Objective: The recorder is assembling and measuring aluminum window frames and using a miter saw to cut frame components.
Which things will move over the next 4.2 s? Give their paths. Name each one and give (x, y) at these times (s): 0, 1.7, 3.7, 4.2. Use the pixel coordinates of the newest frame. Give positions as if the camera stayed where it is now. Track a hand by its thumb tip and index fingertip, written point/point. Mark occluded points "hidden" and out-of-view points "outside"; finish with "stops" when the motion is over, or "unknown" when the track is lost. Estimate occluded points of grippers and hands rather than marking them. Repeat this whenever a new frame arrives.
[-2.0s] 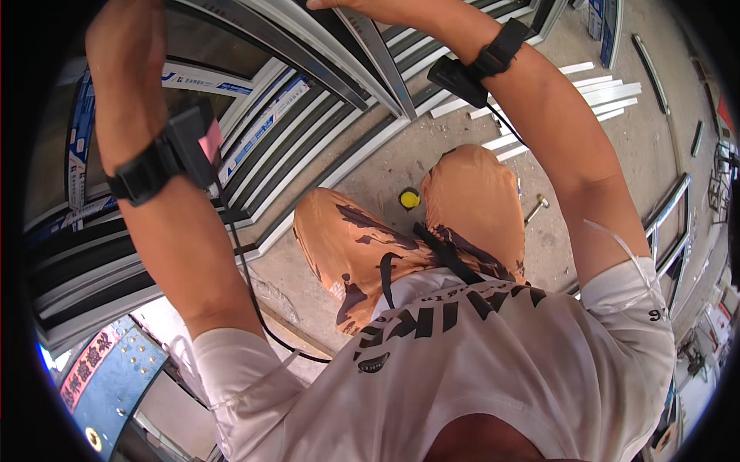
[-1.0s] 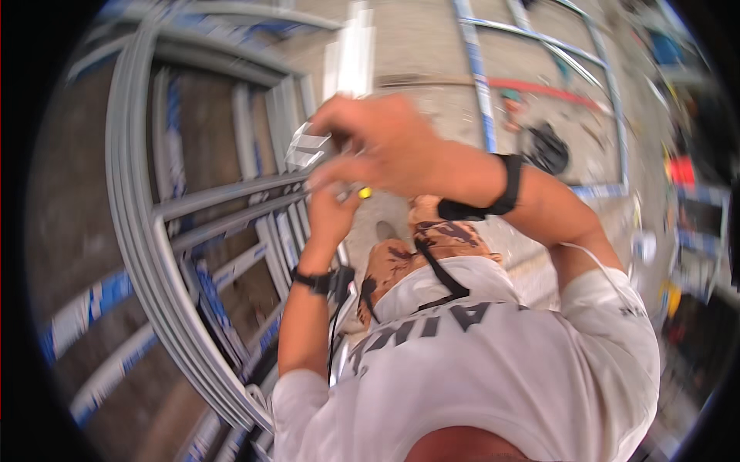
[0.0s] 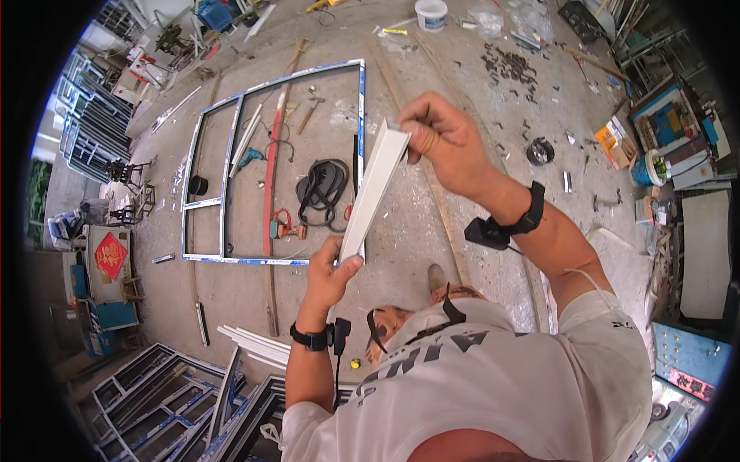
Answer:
white aluminum strip: (368, 202) (344, 7) outside outside
left hand: (364, 259)/(355, 247) (260, 60)/(247, 66) outside outside/(367, 0)
right hand: (407, 130)/(402, 130) outside unknown

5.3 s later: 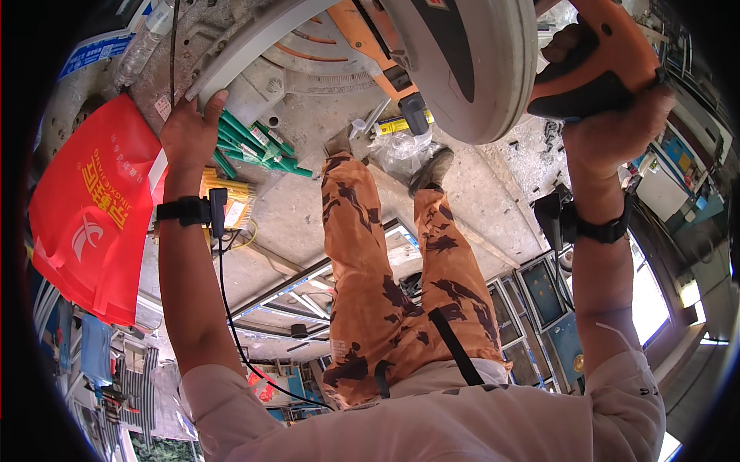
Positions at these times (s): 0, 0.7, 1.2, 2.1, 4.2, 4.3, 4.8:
white aluminum strip: (210, 83) (211, 82) (213, 81) (216, 78) (214, 82) (213, 80) (225, 170)
orange and gray miter saw: (474, 58) (498, 60) (486, 60) (481, 44) (438, 54) (432, 53) (474, 50)
left hand: (230, 93)/(204, 90) (237, 88)/(202, 95) (236, 91)/(203, 98) (238, 90)/(202, 99) (234, 94)/(202, 100) (233, 93)/(201, 99) (238, 202)/(229, 200)
right hand: (679, 104)/(594, 19) (696, 102)/(645, 29) (694, 88)/(612, 6) unknown

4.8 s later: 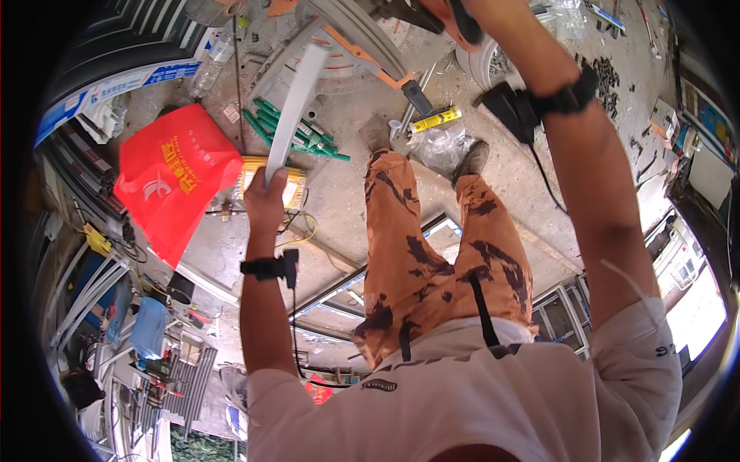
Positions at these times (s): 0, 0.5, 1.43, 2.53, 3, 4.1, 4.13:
white aluminum strip: (280, 148) (234, 254) (637, 247) (629, 296) (618, 319) (573, 355) (572, 355)
orange and gray miter saw: (376, 32) outside (639, 212) hidden hidden hidden hidden
left hand: (288, 168)/(283, 171) (282, 285)/(268, 270) (575, 245)/(577, 226) (626, 289)/(629, 290) (636, 308)/(640, 299) (570, 362)/(570, 358) (569, 363)/(568, 359)
right hand: outside outside (679, 269)/(671, 258) (606, 314)/(605, 313) (590, 330)/(585, 330) (554, 345)/(551, 346) (552, 345)/(549, 347)

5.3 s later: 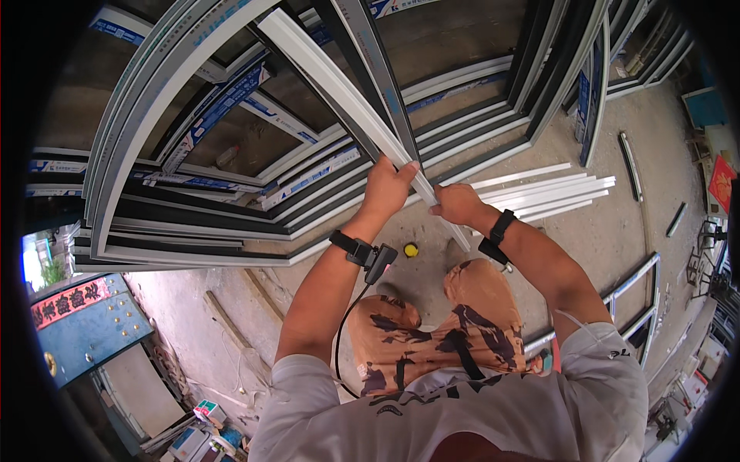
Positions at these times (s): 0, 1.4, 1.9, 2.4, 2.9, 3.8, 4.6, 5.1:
white aluminum strip: (385, 141) (395, 180) (415, 184) (424, 187) (424, 187) (401, 156) (375, 81) (371, 84)
right hand: (437, 213)/(446, 197) (393, 156)/(403, 150) (410, 156)/(424, 129) (413, 168)/(425, 148) (412, 170)/(423, 149) (402, 176)/(411, 154) (368, 80)/(395, 40) (384, 108)/(409, 78)

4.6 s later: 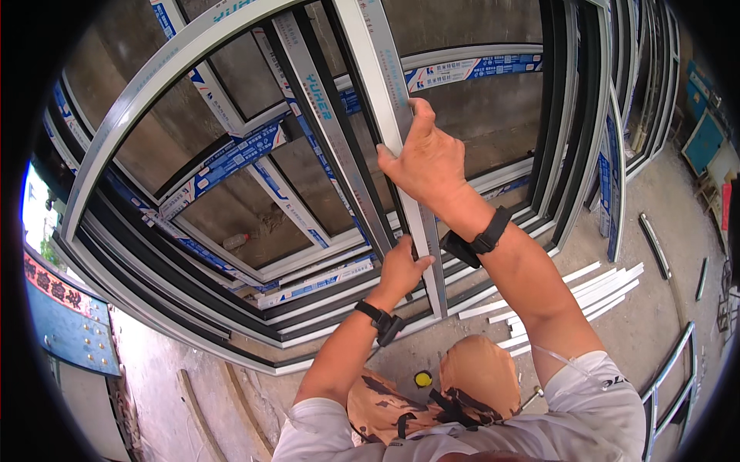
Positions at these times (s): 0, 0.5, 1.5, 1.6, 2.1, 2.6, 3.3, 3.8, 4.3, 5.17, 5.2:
white aluminum strip: (397, 162) (397, 162) (419, 218) (423, 235) hidden hidden hidden (57, 308) (75, 292) (93, 289) (94, 289)
gray aluminum window frame with center bar: (414, 185) (414, 185) (443, 236) (452, 242) (403, 290) hidden (78, 340) (94, 314) (112, 306) (133, 307) (134, 306)
left hand: (433, 258)/(419, 247) (344, 22)/(348, 45) (274, 67)/(327, 88) (224, 81)/(300, 99) unknown
right hand: (389, 151)/(421, 103) (405, 186)/(434, 153) (564, 31)/(526, 38) (595, 39)/(553, 46) unknown

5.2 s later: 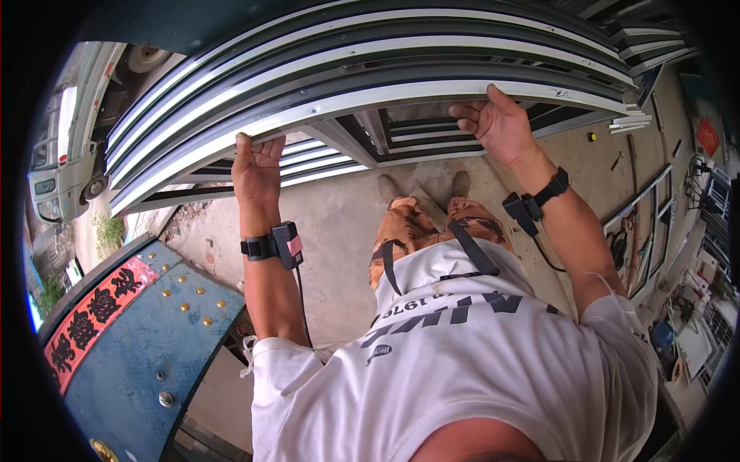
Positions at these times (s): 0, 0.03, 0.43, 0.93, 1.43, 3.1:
white aluminum strip: (345, 143) (346, 142) (348, 129) (340, 132) hidden hidden
gray aluminum window frame with center bar: (358, 141) (360, 139) (348, 127) stops
left hand: (244, 134)/(258, 121) (242, 133)/(257, 119) (235, 124)/(251, 108) (278, 135)/(289, 132) (484, 129)/(473, 123) (629, 152)/(623, 145)
right hand: (499, 85)/(467, 90) (498, 84)/(466, 89) (479, 72)/(455, 82) (520, 133)/(510, 125) (703, 253)/(711, 220) (720, 178)/(721, 171)

